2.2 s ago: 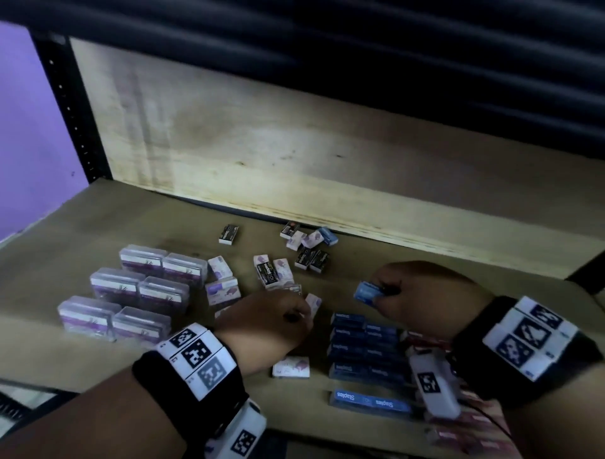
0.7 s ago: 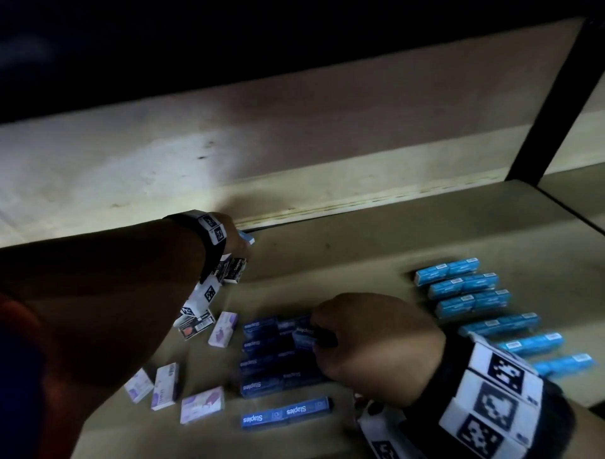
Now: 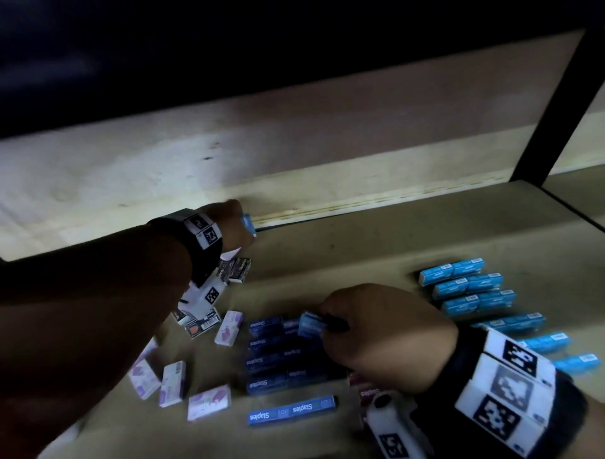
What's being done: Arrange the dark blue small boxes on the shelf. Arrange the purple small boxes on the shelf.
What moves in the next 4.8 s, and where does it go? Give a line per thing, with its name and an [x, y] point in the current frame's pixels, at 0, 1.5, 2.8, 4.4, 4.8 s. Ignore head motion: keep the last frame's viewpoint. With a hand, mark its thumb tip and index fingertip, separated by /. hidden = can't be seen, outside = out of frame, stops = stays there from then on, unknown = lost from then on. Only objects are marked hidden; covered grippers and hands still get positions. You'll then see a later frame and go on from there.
dark blue staples box: [312, 325] [292, 358] [295, 344] [285, 298] [288, 302]
dark blue staples box: [249, 225] [240, 363] [237, 372] [258, 302] [274, 309]
left hand: [246, 238]/[237, 226] [217, 382]/[254, 338] [216, 394]/[255, 343] [246, 305]/[252, 306] [257, 308]/[259, 302]
right hand: [320, 333]/[317, 312] [298, 338]/[278, 345] [301, 348]/[277, 324] [300, 290]/[297, 286] unknown

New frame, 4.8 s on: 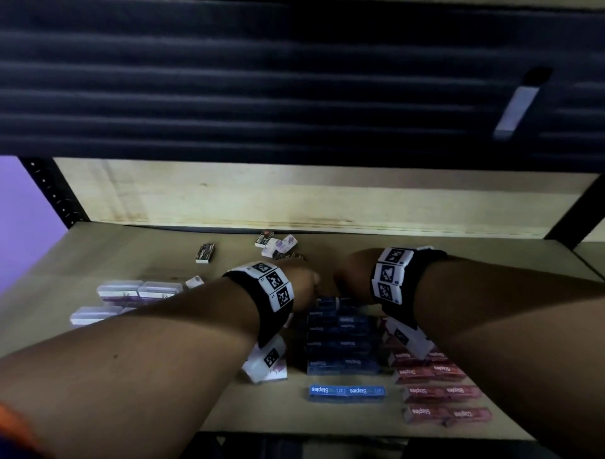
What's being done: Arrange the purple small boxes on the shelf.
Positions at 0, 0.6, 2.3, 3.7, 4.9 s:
small purple and white box: [276, 371] [276, 371] [276, 371] [254, 383] [247, 382]
small purple and white box: [287, 311] [287, 311] [277, 315] [275, 386] [285, 385]
left hand: [311, 299]/[310, 295] [303, 276]/[303, 278] [253, 368]/[256, 354] [234, 375]/[252, 365] [213, 325]/[222, 319]

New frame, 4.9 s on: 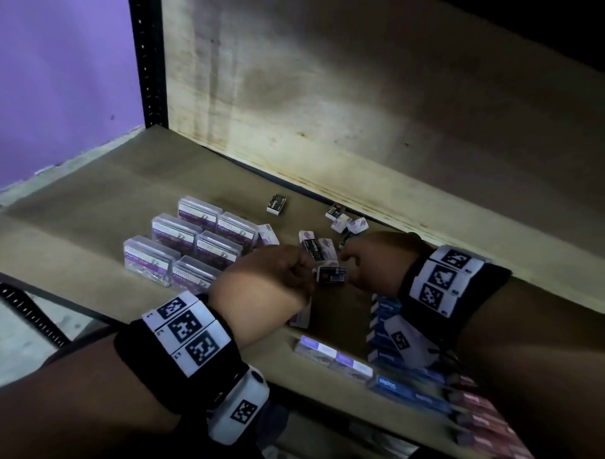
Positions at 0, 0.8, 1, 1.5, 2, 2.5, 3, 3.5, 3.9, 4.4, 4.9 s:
small purple and white box: hidden hidden [317, 268] [317, 268] [317, 268] [315, 263] [356, 259] [432, 313] [455, 329] [448, 331] [426, 328]
small purple and white box: [328, 249] [328, 249] [328, 249] [328, 249] [328, 249] [328, 249] [328, 249] [328, 249] [333, 250] [338, 251] [350, 293]
small black box: [314, 249] [314, 249] [314, 249] [303, 255] [301, 271] stops
left hand: [306, 282]/[316, 280] [290, 273]/[307, 266] [290, 268]/[300, 263] [278, 254]/[287, 238] [278, 257]/[286, 239] [282, 257]/[289, 248] [300, 273]/[316, 269] [346, 263]/[334, 265] [336, 250]/[328, 245] [338, 263]/[346, 243] [339, 294]/[344, 288]
right hand: [344, 274]/[341, 262] [339, 285]/[340, 281] [318, 261]/[344, 262] [308, 257]/[323, 255] [332, 250]/[341, 248] [328, 270]/[330, 256] [360, 261]/[370, 261] [418, 316]/[426, 314] [433, 328]/[438, 322] [434, 332]/[436, 324] [423, 329]/[426, 326]

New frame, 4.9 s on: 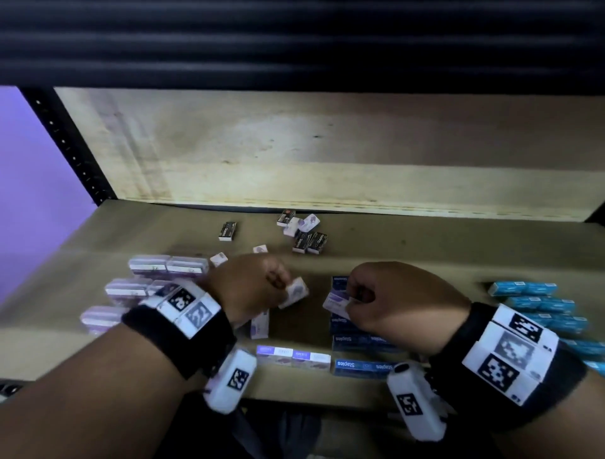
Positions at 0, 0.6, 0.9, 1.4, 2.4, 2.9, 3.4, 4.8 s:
small purple and white box: [337, 304] [307, 328] [297, 334] [297, 333] [311, 334] stops
small purple and white box: [294, 292] [273, 328] [279, 330] [283, 333] [276, 335] stops
small purple and white box: [260, 325] hidden hidden hidden [247, 315] [248, 314] [251, 316] [265, 301]
small purple and white box: [309, 222] [309, 222] [309, 222] [309, 222] [309, 222] [307, 225] [317, 229] [310, 300]
left hand: [283, 297]/[284, 289] [274, 321]/[271, 312] [261, 329]/[274, 316] [265, 330]/[284, 314] [241, 316]/[239, 295] [240, 321]/[237, 290] [242, 330]/[245, 293] [251, 296]/[261, 294]
right hand: [348, 304]/[353, 300] [316, 327]/[318, 313] [309, 326]/[311, 320] [312, 316]/[312, 311] [315, 226]/[316, 219] [316, 228]/[309, 219] [320, 221]/[321, 207] [319, 295]/[311, 292]

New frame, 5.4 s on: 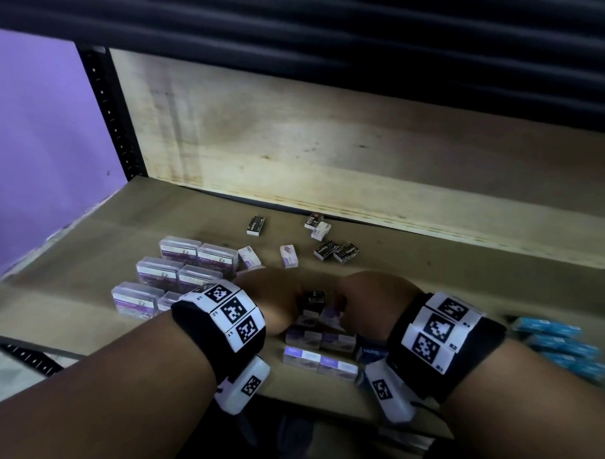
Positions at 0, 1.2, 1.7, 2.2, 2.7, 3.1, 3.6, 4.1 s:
small purple and white box: [289, 256] [289, 256] [289, 256] [289, 256] [289, 257] [294, 250] [351, 281] [362, 296]
left hand: [294, 298]/[299, 299] [246, 294]/[253, 276] [237, 301]/[239, 284] [227, 300]/[234, 285] [222, 302]/[231, 286] [233, 305]/[243, 286] [257, 307]/[262, 312] [268, 305]/[270, 304]
right hand: [343, 316]/[334, 314] [324, 289]/[323, 273] [325, 282]/[327, 273] [308, 263]/[310, 257] [291, 265]/[281, 249] [298, 249]/[308, 245] [358, 285]/[359, 276] [367, 301]/[365, 289]

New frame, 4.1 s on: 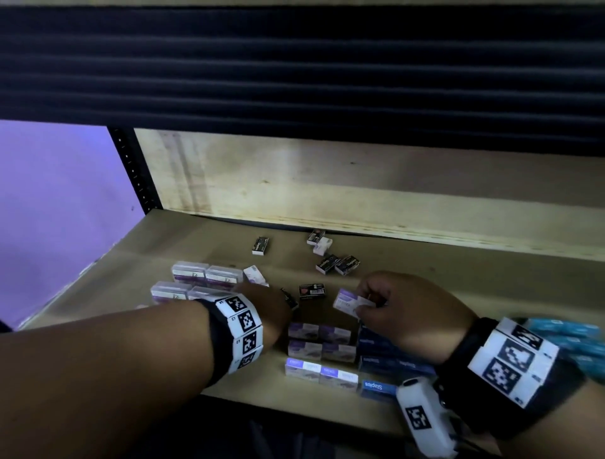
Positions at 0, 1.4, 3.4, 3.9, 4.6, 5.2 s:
small purple and white box: [351, 304] [350, 314] [331, 317] [337, 319] stops
small purple and white box: hidden [303, 311] [315, 314] [306, 313] stops
left hand: [270, 319]/[273, 319] [292, 312]/[293, 318] [298, 311]/[299, 308] [287, 308]/[289, 303] [283, 313]/[286, 301] [283, 310]/[285, 297]
right hand: [357, 309]/[357, 298] [357, 319]/[358, 310] [344, 305]/[348, 303] [357, 266]/[357, 268] [332, 246]/[336, 234] [310, 253]/[325, 245]

